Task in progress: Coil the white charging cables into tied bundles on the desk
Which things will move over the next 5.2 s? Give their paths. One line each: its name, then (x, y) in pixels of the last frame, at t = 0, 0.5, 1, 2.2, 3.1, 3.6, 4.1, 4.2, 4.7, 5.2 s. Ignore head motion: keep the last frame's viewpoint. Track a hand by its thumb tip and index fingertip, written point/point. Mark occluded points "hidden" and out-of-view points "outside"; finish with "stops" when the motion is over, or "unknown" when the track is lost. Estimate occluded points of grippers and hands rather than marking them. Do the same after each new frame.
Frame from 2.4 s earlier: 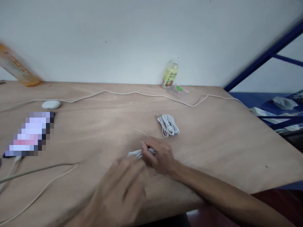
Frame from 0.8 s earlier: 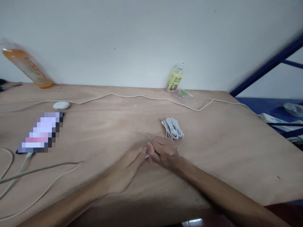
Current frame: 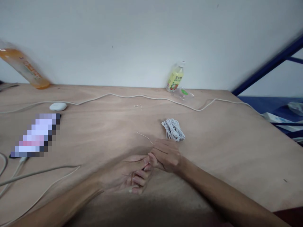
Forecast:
coiled white charging cable: (146, 167) (147, 165) (135, 134) (139, 138) (138, 142) (139, 144) (140, 145) (140, 145) (141, 141) (142, 142)
white twist tie: (145, 136) (145, 136) (145, 136) (137, 134) (134, 138) (139, 142) (144, 145) (145, 146) (141, 142) (142, 142)
left hand: (154, 160)/(148, 168) (154, 162)/(146, 174) (138, 137)/(132, 149) (140, 139)/(141, 153) (139, 136)/(134, 155) (139, 137)/(127, 157) (141, 139)/(127, 159) (140, 138)/(132, 159) (143, 142)/(143, 148) (144, 141)/(144, 146)
right hand: (147, 153)/(153, 162) (149, 154)/(154, 164) (158, 134)/(150, 130) (141, 138)/(141, 145) (138, 144)/(142, 150) (140, 145)/(139, 147) (141, 145)/(143, 152) (142, 144)/(144, 152) (143, 141)/(142, 149) (146, 142)/(142, 149)

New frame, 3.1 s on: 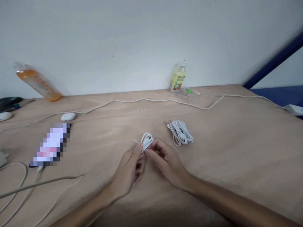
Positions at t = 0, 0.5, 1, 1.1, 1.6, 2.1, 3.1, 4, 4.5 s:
coiled white charging cable: (144, 147) (145, 149) (146, 150) (146, 150) (147, 146) (148, 146) (152, 150) (149, 151) (150, 153)
white twist tie: (139, 144) (144, 147) (150, 151) (151, 152) (147, 147) (148, 147) hidden (149, 150) (150, 146)
left hand: (144, 141)/(141, 161) (144, 142)/(134, 163) (147, 144)/(135, 165) (145, 143)/(140, 164) (149, 147)/(150, 152) (150, 146)/(151, 150) (145, 152)/(150, 148) (150, 148)/(150, 152) (144, 154)/(151, 148)
right hand: (144, 149)/(149, 155) (147, 150)/(145, 152) (147, 150)/(150, 157) (148, 149)/(151, 157) (149, 146)/(149, 154) (152, 146)/(149, 154) (149, 145)/(152, 154) (151, 151)/(151, 159) (150, 144)/(152, 155)

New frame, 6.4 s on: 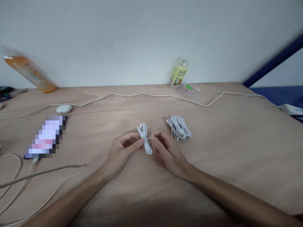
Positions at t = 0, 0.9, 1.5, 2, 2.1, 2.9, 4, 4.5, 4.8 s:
coiled white charging cable: (145, 139) (146, 139) (147, 139) (146, 140) (147, 140) (149, 146) (144, 140) stops
white twist tie: (148, 139) (148, 140) (150, 141) (148, 140) (148, 140) (149, 146) (148, 138) stops
left hand: (146, 140)/(148, 141) (147, 141)/(147, 140) (147, 143)/(149, 140) (147, 141)/(149, 142) (147, 142)/(149, 142) (149, 146)/(152, 146) (147, 140)/(148, 129) (147, 140)/(149, 131) (146, 141)/(148, 128)
right hand: (150, 137)/(152, 145) (150, 137)/(151, 143) (149, 137)/(153, 144) (151, 139)/(149, 143) (152, 139)/(150, 143) (149, 145)/(153, 144) (152, 139)/(148, 139) (152, 138)/(153, 141) (151, 135)/(153, 140)

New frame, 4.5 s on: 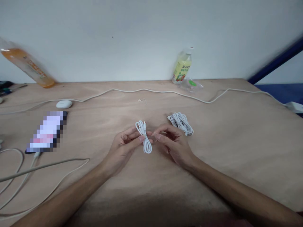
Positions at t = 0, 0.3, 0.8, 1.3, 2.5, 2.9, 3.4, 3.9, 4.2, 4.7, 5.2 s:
coiled white charging cable: (145, 137) (145, 138) (145, 140) (150, 142) (149, 142) (148, 141) (147, 136) (151, 135) stops
left hand: (148, 137)/(150, 127) (147, 137)/(149, 124) (147, 138)/(153, 128) (155, 142)/(154, 131) (152, 144)/(151, 140) (151, 143)/(149, 139) (147, 137)/(148, 136) (151, 137)/(150, 139) (153, 141)/(152, 144) (153, 143)/(154, 141) (154, 144)/(152, 143)
right hand: (153, 134)/(154, 138) (153, 132)/(154, 137) (157, 128)/(162, 134) (149, 137)/(153, 143) (150, 132)/(153, 139) (152, 130)/(153, 140) (153, 131)/(149, 135) (154, 128)/(149, 131) (151, 129)/(154, 134) (152, 129)/(147, 134) (148, 136)/(145, 135)

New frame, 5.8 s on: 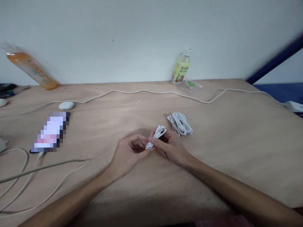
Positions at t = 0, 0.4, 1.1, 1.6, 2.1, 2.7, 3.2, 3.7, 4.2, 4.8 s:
coiled white charging cable: (155, 137) (155, 136) (151, 131) (150, 132) (151, 131) (148, 131) (149, 132) (148, 135) (147, 135) (149, 136)
left hand: (156, 149)/(151, 145) (157, 148)/(150, 144) (154, 144)/(148, 128) (152, 140)/(153, 131) (153, 141)/(155, 131) (147, 137)/(151, 129) (149, 138)/(152, 128) (151, 137)/(149, 132) (150, 138)/(147, 133) (151, 137)/(151, 137)
right hand: (147, 137)/(151, 143) (146, 139)/(149, 139) (148, 134)/(149, 136) (150, 132)/(152, 138) (151, 131)/(154, 138) (148, 135)/(148, 135) (149, 132)/(150, 135) (149, 134)/(149, 139) (149, 134)/(147, 138) (151, 134)/(149, 132)

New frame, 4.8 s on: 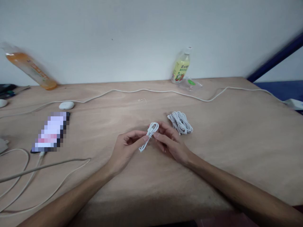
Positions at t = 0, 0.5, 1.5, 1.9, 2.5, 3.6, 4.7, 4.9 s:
coiled white charging cable: (149, 136) (151, 134) (151, 130) (155, 131) (185, 120) (183, 122) (154, 124) (144, 127)
white twist tie: (150, 136) (151, 134) (151, 130) (155, 130) hidden hidden hidden hidden
pile of bundled white cables: (180, 122) (180, 122) (180, 122) (180, 122) (180, 122) (180, 122) (149, 128) (135, 133)
left hand: (151, 136)/(151, 136) (155, 142)/(152, 136) (155, 143)/(153, 136) (153, 140)/(153, 141) (150, 137)/(154, 142) (151, 138)/(155, 145) (132, 127)/(134, 133) (127, 124)/(126, 123)
right hand: (151, 133)/(149, 131) (152, 128)/(151, 130) (151, 127)/(151, 132) (155, 126)/(156, 134) (182, 115)/(189, 122) (175, 113)/(186, 110) (144, 124)/(154, 119) (135, 121)/(143, 123)

